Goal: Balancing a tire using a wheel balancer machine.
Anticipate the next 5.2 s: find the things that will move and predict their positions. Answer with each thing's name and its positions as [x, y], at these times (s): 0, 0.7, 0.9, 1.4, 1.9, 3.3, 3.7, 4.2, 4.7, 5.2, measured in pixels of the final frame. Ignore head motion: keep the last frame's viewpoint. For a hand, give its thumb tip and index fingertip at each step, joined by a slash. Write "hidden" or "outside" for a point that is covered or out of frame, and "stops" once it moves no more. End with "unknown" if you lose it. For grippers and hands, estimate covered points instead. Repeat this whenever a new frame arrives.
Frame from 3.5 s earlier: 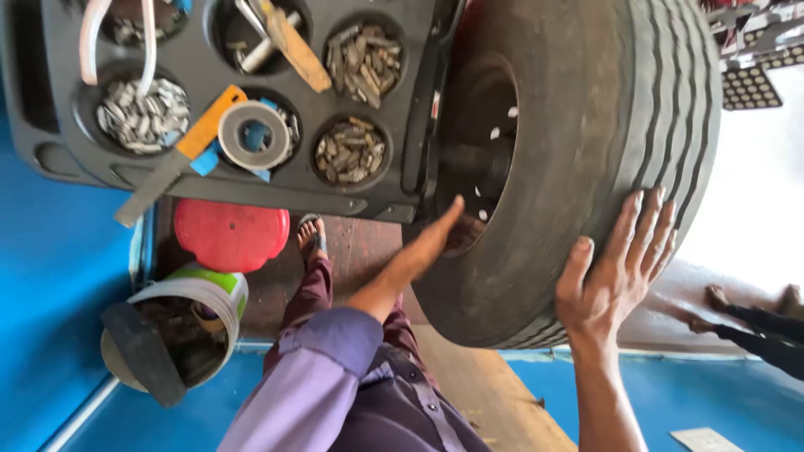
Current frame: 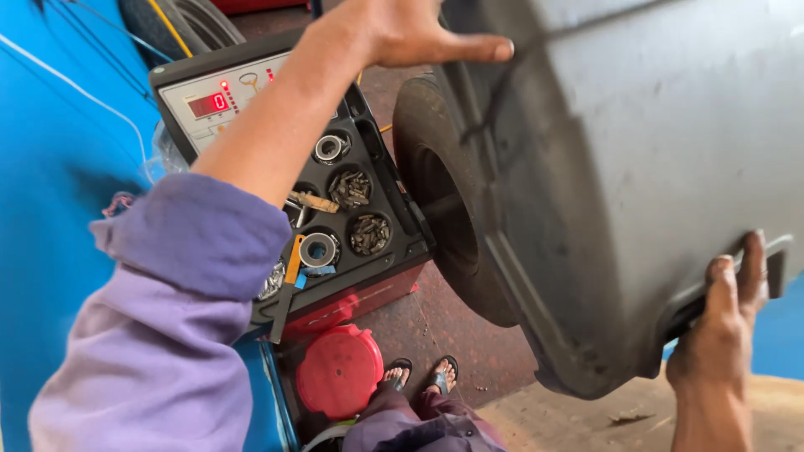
gray plastic wheel guard hood: [634, 169] [615, 166] [620, 167] [606, 186] [608, 195] [607, 201] [608, 202] [599, 194] stops
left hand: [496, 67]/[453, 10] [510, 163]/[546, 67] [512, 170]/[551, 73] [513, 169]/[555, 76] [514, 164]/[552, 73] [514, 164]/[544, 69] stops
right hand: [720, 262]/[755, 233] [666, 316]/[697, 295] [660, 319]/[692, 299] [588, 298]/[649, 262] [530, 268]/[583, 232] stops

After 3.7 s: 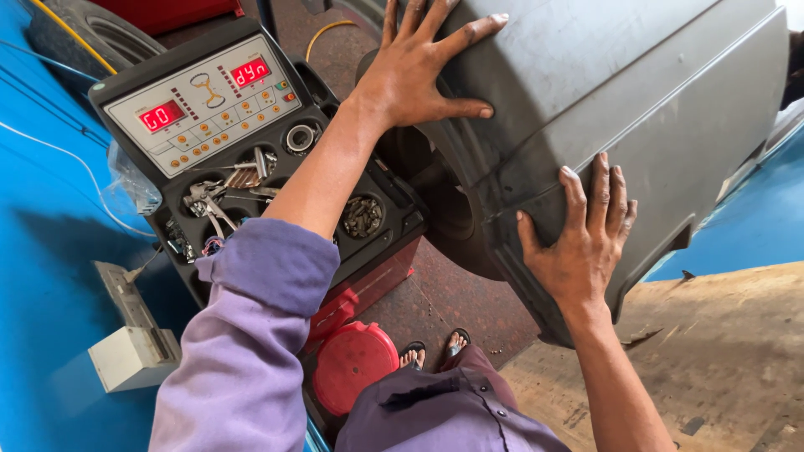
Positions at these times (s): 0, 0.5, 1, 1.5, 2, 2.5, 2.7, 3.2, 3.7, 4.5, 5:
left hand: [486, 119]/[498, 21] [484, 119]/[498, 23] [483, 118]/[496, 23] [484, 119]/[496, 24] [482, 118]/[495, 22] [483, 117]/[494, 22] [482, 118]/[494, 22] [480, 121]/[491, 25] [479, 116]/[484, 23] stops

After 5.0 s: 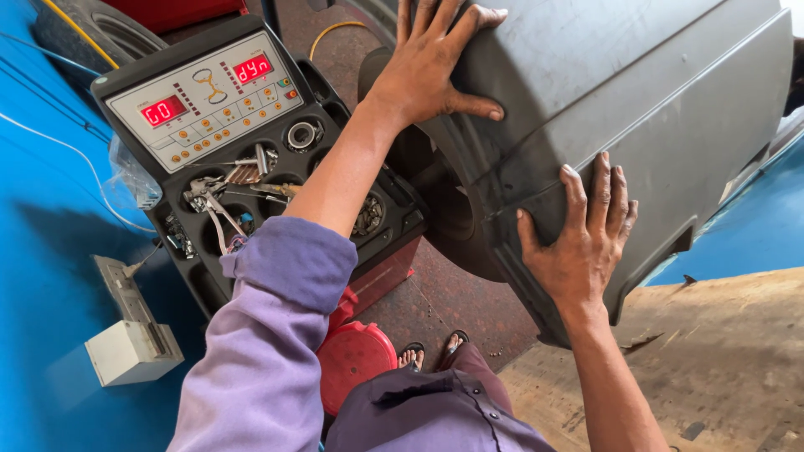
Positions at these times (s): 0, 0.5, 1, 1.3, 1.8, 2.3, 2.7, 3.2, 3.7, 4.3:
left hand: [496, 117]/[495, 16] [499, 121]/[499, 16] [495, 121]/[496, 17] [495, 123]/[496, 19] [490, 126]/[494, 23] [490, 126]/[491, 23] [490, 128]/[491, 23] [490, 127]/[492, 24] [488, 127]/[488, 25] [504, 168]/[504, 64]
right hand: [524, 213]/[567, 169] [524, 215]/[567, 171] [522, 215]/[564, 172] [522, 216]/[564, 172] [521, 217]/[561, 173] [520, 216]/[560, 174] [520, 218]/[560, 174] [519, 218]/[559, 176] [516, 219]/[556, 176] [533, 244]/[565, 199]

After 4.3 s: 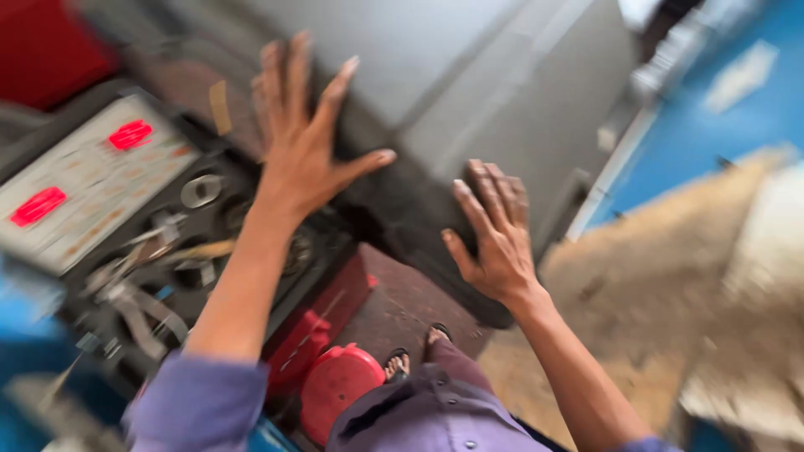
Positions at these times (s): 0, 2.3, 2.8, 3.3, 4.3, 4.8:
black tire on wheel rim: [364, 220] [387, 121] [397, 82] [417, 95] [433, 89] [434, 93]
left hand: [396, 167]/[356, 68] [308, 88]/[265, 81] [425, 48]/[371, 106] [484, 117]/[433, 140] [415, 24]/[365, 45] [412, 23]/[359, 44]

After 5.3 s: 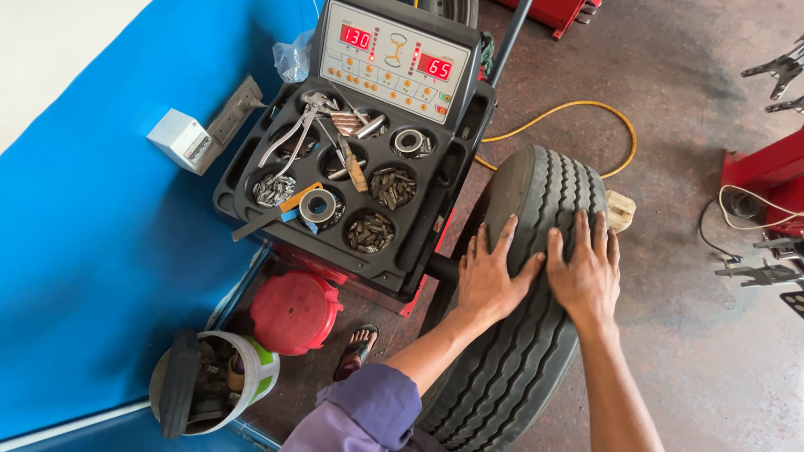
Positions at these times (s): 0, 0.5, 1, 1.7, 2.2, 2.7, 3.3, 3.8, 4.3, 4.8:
black tire on wheel rim: [515, 299] [514, 296] [512, 299] [510, 305] [513, 301] [519, 258] stops
wheel weight pliers with pale handles: [300, 126] [300, 126] [300, 126] [300, 126] [300, 126] [300, 126] [328, 149] [379, 248] [459, 233] [562, 214]
left hand: [542, 263]/[509, 214] [534, 270]/[510, 223] [514, 299]/[497, 253] [517, 300]/[500, 254] [412, 281]/[396, 254] [276, 211]/[273, 205] [262, 223]/[260, 218] [290, 150]/[295, 146] [302, 141]/[306, 143] [399, 147]/[400, 136]
right hand: [553, 234]/[584, 209] [548, 247]/[582, 219] [548, 252]/[582, 225] [548, 252]/[584, 225] [541, 254]/[585, 227] [310, 205]/[318, 193] [302, 160]/[328, 153] [363, 288]/[381, 277] [571, 277]/[575, 289] [567, 264]/[579, 254]

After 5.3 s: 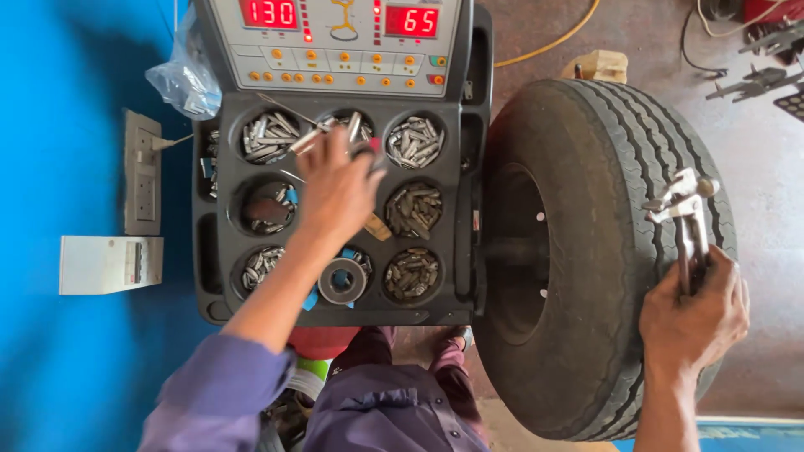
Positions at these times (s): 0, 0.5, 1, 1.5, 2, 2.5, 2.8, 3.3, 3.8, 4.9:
small metal centering cone ring: [368, 153] [362, 177] [356, 200] stops
wooden-handled scraper tool: [373, 225] [338, 253] [330, 225] stops
brown and silver striped strip of weights: [305, 144] [305, 144] [305, 144] [305, 144] [305, 144] [305, 144] [329, 147] [253, 180] [286, 192] [286, 192]
silver T-handle tool: [353, 127] [353, 127] [353, 127] [353, 127] [353, 127] [353, 127] [353, 127] [353, 127] [353, 127] [275, 127]
left hand: [383, 176]/[369, 166] [389, 179]/[378, 175] [427, 152]/[427, 130] [428, 145]/[423, 145] [438, 140]/[426, 144] [323, 114]/[322, 118] [323, 140]/[295, 140] [238, 192]/[236, 199] [261, 147]/[263, 148] [230, 175]/[231, 160]
right hand: [689, 275]/[700, 266] [690, 274]/[698, 268] [683, 276]/[692, 266] [684, 277]/[693, 268] [686, 277]/[694, 272] [692, 276]/[699, 275] [695, 275]/[703, 272] [696, 283]/[693, 302] [696, 287]/[695, 311] unknown

